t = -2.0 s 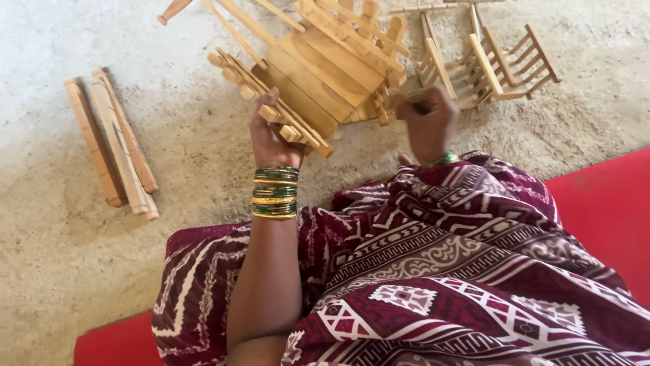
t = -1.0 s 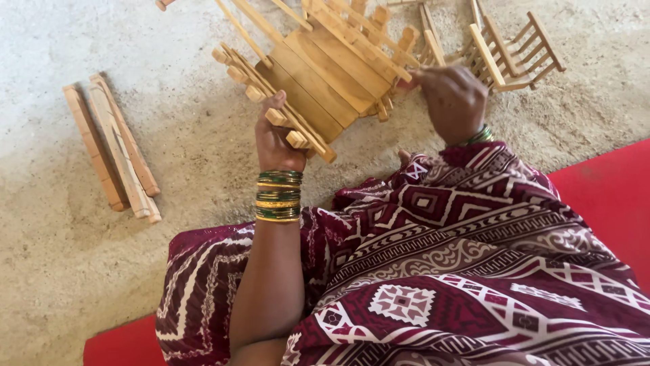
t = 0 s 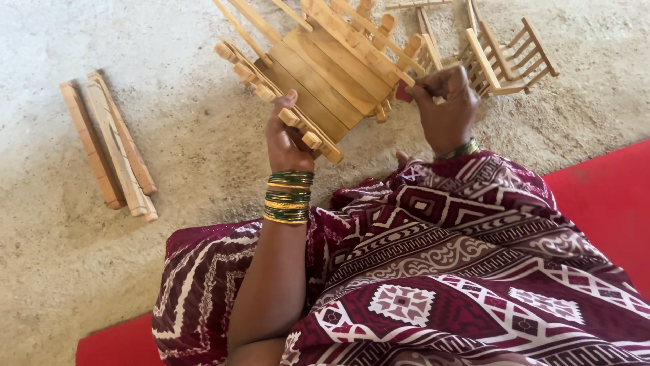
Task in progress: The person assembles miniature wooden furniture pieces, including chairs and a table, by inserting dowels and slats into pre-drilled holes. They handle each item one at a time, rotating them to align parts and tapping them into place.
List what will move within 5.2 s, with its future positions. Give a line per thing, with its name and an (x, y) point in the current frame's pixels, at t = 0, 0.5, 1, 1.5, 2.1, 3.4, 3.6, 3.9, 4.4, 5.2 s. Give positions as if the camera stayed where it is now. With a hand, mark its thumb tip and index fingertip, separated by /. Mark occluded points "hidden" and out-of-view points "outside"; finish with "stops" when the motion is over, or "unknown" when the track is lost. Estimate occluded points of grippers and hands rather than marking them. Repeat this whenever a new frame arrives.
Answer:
miniature wooden cart with slatted sides: (320, 74) (318, 75) (318, 77) (320, 76) (319, 87) (305, 115) (305, 114) (307, 104) (311, 109) (316, 103)
small red sandpaper piece: (404, 93) (401, 97) (419, 89) (426, 66) (409, 74) (428, 40) (429, 48) (431, 62) (435, 90) (388, 80)
left hand: (288, 98)/(288, 102) (294, 96)/(295, 98) (299, 100)/(279, 114) (292, 98)/(289, 105) (269, 111)/(278, 109) (259, 154)/(255, 145) (257, 141)/(257, 137) (263, 129)/(254, 116) (273, 130)/(262, 122) (281, 122)/(268, 116)
right hand: (414, 83)/(431, 83) (421, 80)/(437, 77) (429, 79)/(447, 72) (446, 63)/(452, 55) (423, 74)/(424, 74) (443, 20)/(433, 26) (501, 23)/(493, 26) (531, 46)/(524, 46) (446, 74)/(441, 72) (394, 72)/(393, 73)

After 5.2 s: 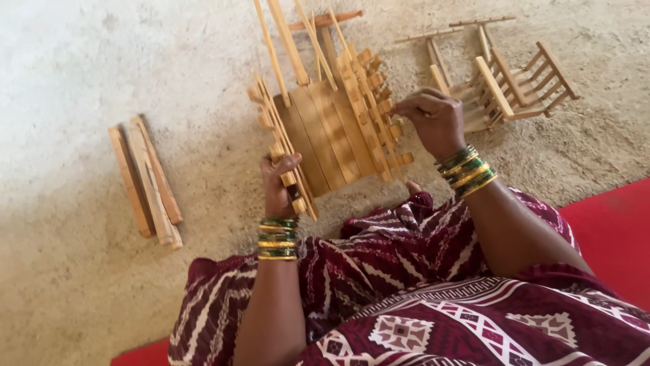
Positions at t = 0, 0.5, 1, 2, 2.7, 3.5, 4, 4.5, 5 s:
miniature wooden cart with slatted sides: (325, 137) (325, 137) (321, 134) (335, 128) (337, 131) (339, 122) (343, 127) (340, 127) (335, 127)
left hand: (293, 157)/(282, 151) (295, 156)/(281, 149) (294, 157)/(280, 152) (308, 156)/(290, 148) (311, 155)/(297, 148) (310, 154)/(297, 144) (316, 156)/(302, 144) (314, 155)/(300, 146) (308, 155)/(295, 147)
right hand: (399, 105)/(399, 106) (398, 108)/(398, 108) (393, 133)/(393, 117) (317, 169)/(314, 130) (330, 149)/(333, 112) (324, 162)/(311, 134) (324, 152)/(310, 120) (331, 139)/(340, 100) (335, 166)/(329, 137)

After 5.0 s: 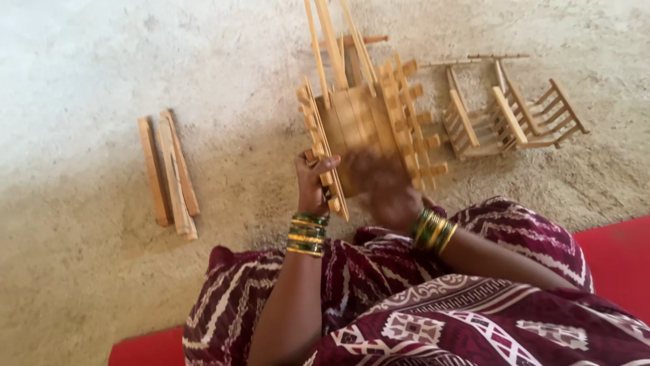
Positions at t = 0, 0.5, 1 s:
miniature wooden cart with slatted sides: (360, 137) (373, 139) (366, 157)
left hand: (331, 161)/(318, 153) (338, 155)/(329, 149) (333, 156)/(341, 156)
right hand: (357, 174)/(356, 145) (348, 166)/(344, 133) (351, 171)/(345, 149)

